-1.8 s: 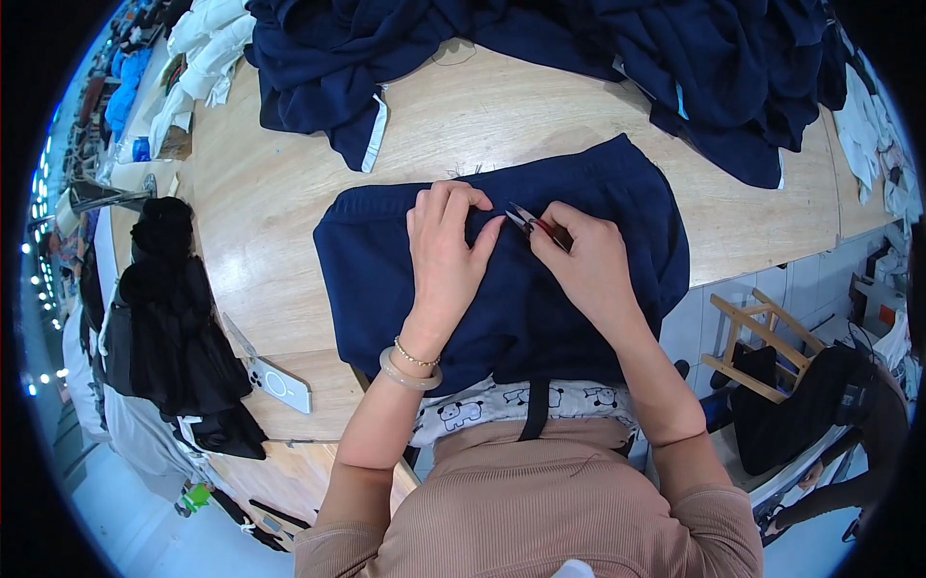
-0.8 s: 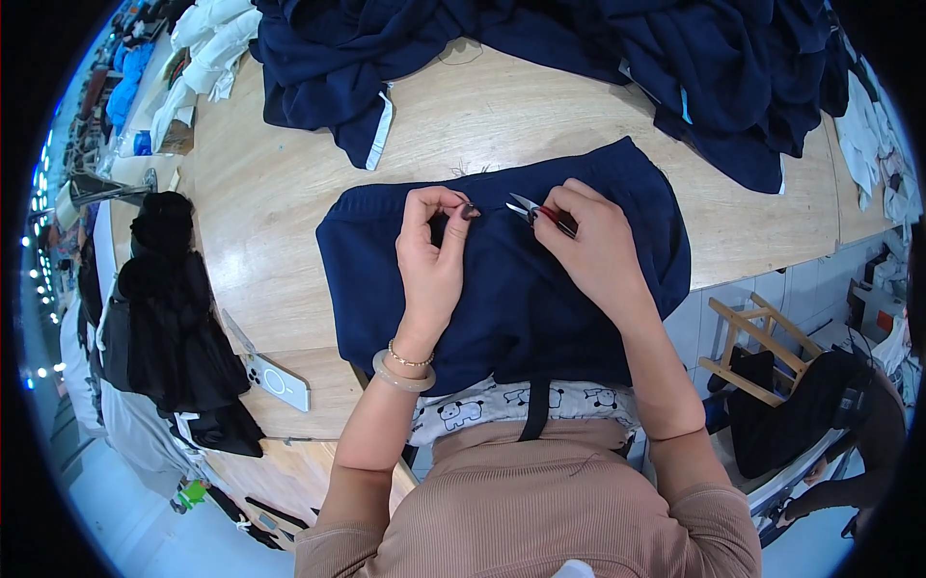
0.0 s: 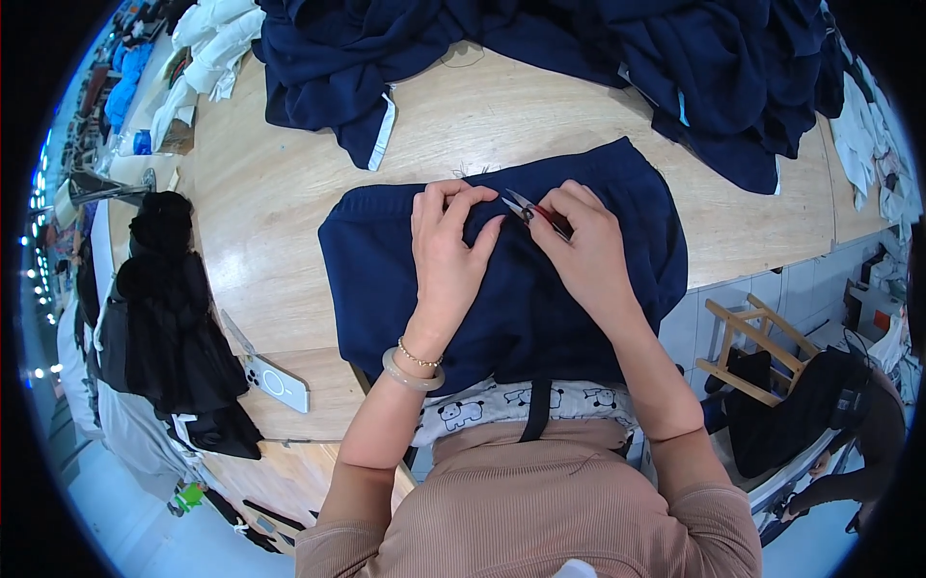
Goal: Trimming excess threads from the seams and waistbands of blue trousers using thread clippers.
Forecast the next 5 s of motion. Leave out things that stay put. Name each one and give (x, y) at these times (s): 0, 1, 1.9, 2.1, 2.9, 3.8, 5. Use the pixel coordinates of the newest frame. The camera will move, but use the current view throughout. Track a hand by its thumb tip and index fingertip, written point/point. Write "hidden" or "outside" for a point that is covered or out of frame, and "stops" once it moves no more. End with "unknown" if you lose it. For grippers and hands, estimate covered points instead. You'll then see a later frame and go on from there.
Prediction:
red-handled thread clippers: (535, 212) (595, 170) (546, 168) (559, 159) (532, 155) (553, 164) (600, 151)
left hand: (496, 222)/(489, 197) (461, 187)/(464, 189) (480, 171)/(480, 172) (481, 168)/(481, 170) (506, 182)/(501, 166) (497, 169)/(493, 164) (508, 217)/(503, 186)
right hand: (534, 219)/(546, 222) (597, 170)/(584, 175) (529, 174)/(531, 161) (537, 170)/(539, 158) (520, 158)/(523, 155) (551, 175)/(566, 159) (590, 159)/(597, 147)

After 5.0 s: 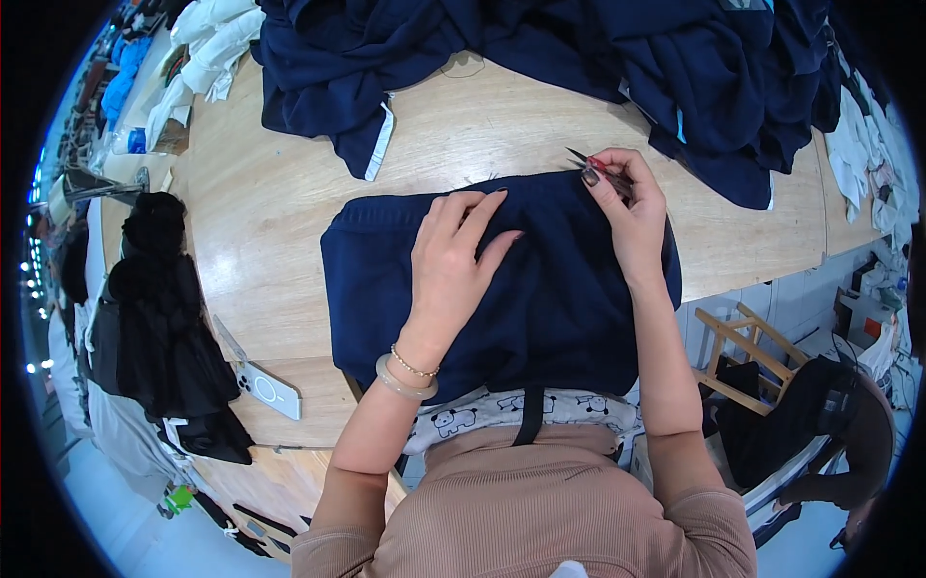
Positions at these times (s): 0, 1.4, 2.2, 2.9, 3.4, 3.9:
navy blue trousers: (509, 286) (506, 287) (520, 283) (547, 298) stops
red-handled thread clippers: (596, 166) (543, 181) (678, 197) (696, 167) (672, 206) (666, 205)
left hand: (503, 230)/(499, 200) (480, 174)/(480, 171) (371, 184)/(365, 150) (634, 189)/(632, 183) (634, 179)/(630, 175) (633, 174)/(629, 172)
right hand: (586, 174)/(593, 163) (539, 196)/(560, 178) (654, 200)/(657, 185) (680, 165)/(667, 174) (667, 211)/(676, 202) (660, 207)/(670, 203)

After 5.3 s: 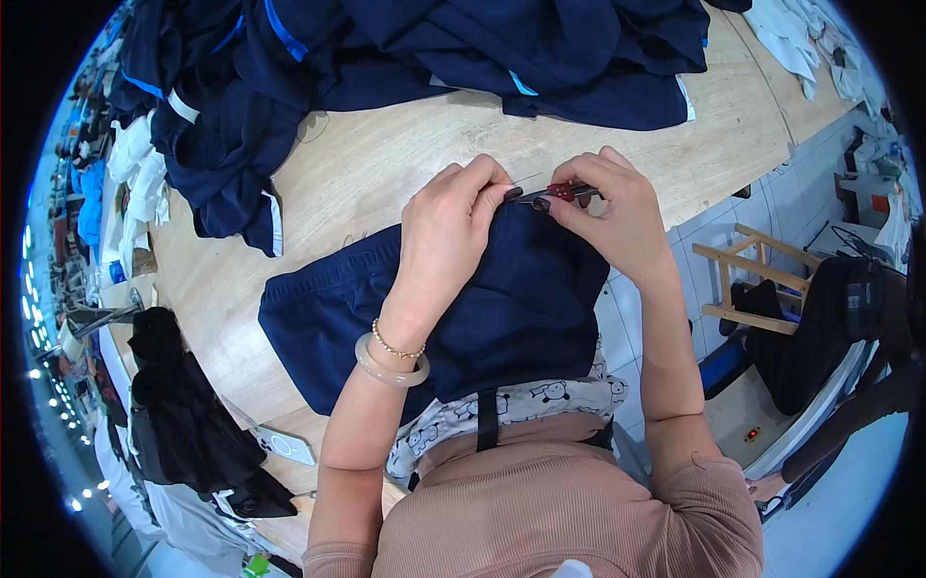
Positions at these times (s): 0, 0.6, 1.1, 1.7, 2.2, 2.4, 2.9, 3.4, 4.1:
navy blue trousers: (470, 311) (465, 307) (424, 313) (436, 299) (443, 291) (443, 291) (443, 291) (443, 291) (428, 299)
red-handled thread clippers: (556, 192) (557, 178) (522, 223) (476, 170) (483, 149) (489, 144) (448, 142) (471, 160) (514, 162)
left hand: (496, 188)/(490, 186) (469, 165)/(466, 171) (286, 298)/(267, 276) (393, 278)/(353, 236) (402, 262)/(342, 230) (407, 255)/(348, 219) (375, 258)/(326, 223) (393, 277)/(340, 241) (400, 253)/(381, 250)
right hand: (551, 205)/(563, 192) (547, 190)/(562, 175) (485, 213)/(489, 190) (479, 152)/(473, 146) (483, 145)/(483, 131) (491, 142)/(492, 125) (454, 145)/(458, 121) (477, 163)/(476, 145) (503, 144)/(499, 134)

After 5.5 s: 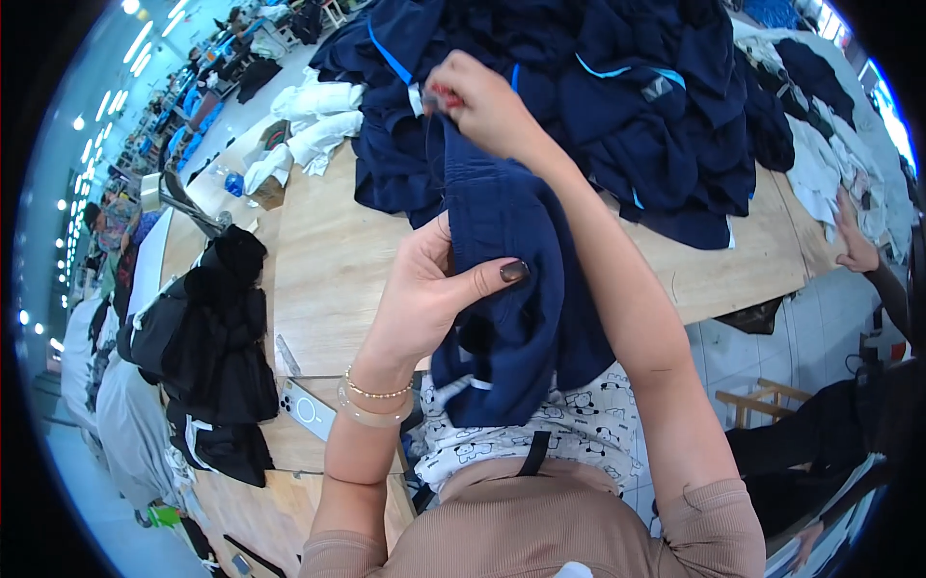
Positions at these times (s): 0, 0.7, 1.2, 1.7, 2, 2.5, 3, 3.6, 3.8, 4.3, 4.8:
red-handled thread clippers: (443, 98) (538, 313) (524, 330) (529, 336) (577, 289) (578, 294) (571, 280) (540, 295) stops
left hand: (516, 269)/(515, 224) (503, 328)/(513, 300) (499, 337)/(507, 308) (498, 341)/(506, 314) (503, 343)/(513, 320) (497, 345)/(505, 323) (508, 333)/(509, 313) (498, 328)/(499, 302) (501, 330)/(501, 306) stops
right hand: (443, 106)/(433, 96) (517, 292)/(509, 277) (513, 308)/(504, 292) (517, 315)/(503, 301) (531, 281)/(528, 289) (535, 299)/(535, 270) (526, 280)/(528, 298) (536, 309)/(541, 280) (535, 308)/(538, 278) (536, 309)/(537, 280) (529, 312)/(529, 281)

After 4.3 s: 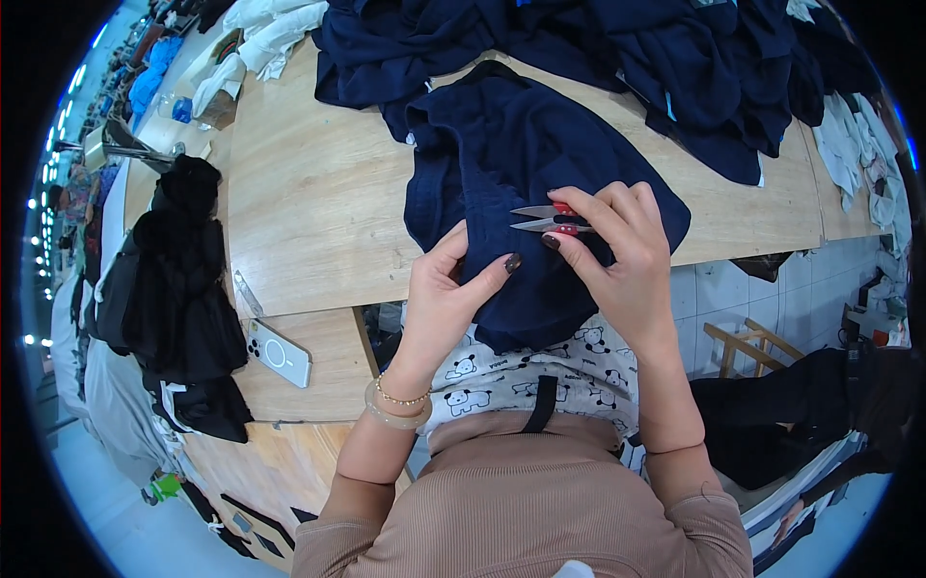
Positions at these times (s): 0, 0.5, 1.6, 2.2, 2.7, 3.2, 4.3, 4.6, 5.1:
navy blue trousers: (530, 192) (530, 188) (543, 188) (532, 188) (524, 205) (521, 211) (517, 196) (518, 206) (514, 198)
red-handled thread clippers: (558, 220) (560, 215) (515, 211) (552, 181) (580, 179) (562, 187) (535, 224) (538, 232) (559, 218)
left hand: (512, 264)/(514, 235) (514, 267)/(513, 237) (473, 255)/(478, 231) (465, 241)/(438, 203) (470, 229)/(472, 220) (476, 250)/(473, 232) (443, 231)/(438, 228) (438, 221)/(443, 224) (452, 219)/(455, 228)
right hand: (558, 238)/(563, 200) (550, 241)/(551, 200) (497, 223)/(506, 201) (535, 184)/(535, 197) (555, 188)/(546, 198) (560, 196)/(556, 207) (508, 222)/(505, 217) (513, 241)/(505, 203) (534, 223)/(537, 199)

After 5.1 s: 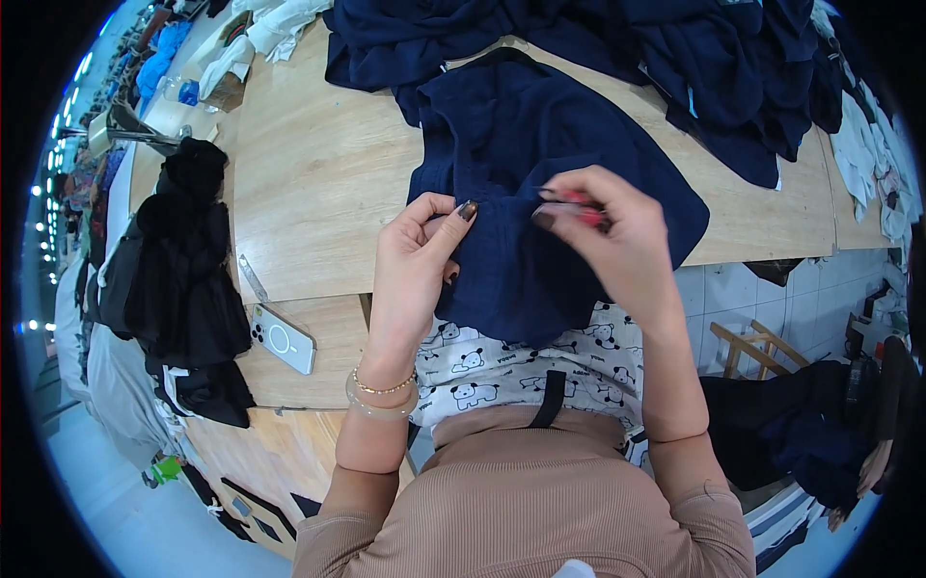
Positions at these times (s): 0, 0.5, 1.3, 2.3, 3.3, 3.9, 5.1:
red-handled thread clippers: (579, 211) (572, 217) (552, 164) (555, 215) (558, 155) (495, 249) (519, 224)
left hand: (467, 207)/(469, 216) (464, 212)/(468, 214) (469, 226)/(474, 223) (415, 218)/(432, 184) (474, 266)/(448, 207) (475, 264)/(451, 206) (439, 229)/(449, 231)
right hand: (552, 215)/(556, 190) (549, 221)/(541, 200) (549, 186)/(545, 178) (513, 252)/(518, 189) (547, 184)/(546, 180) (487, 249)/(487, 231) (519, 240)/(520, 216)

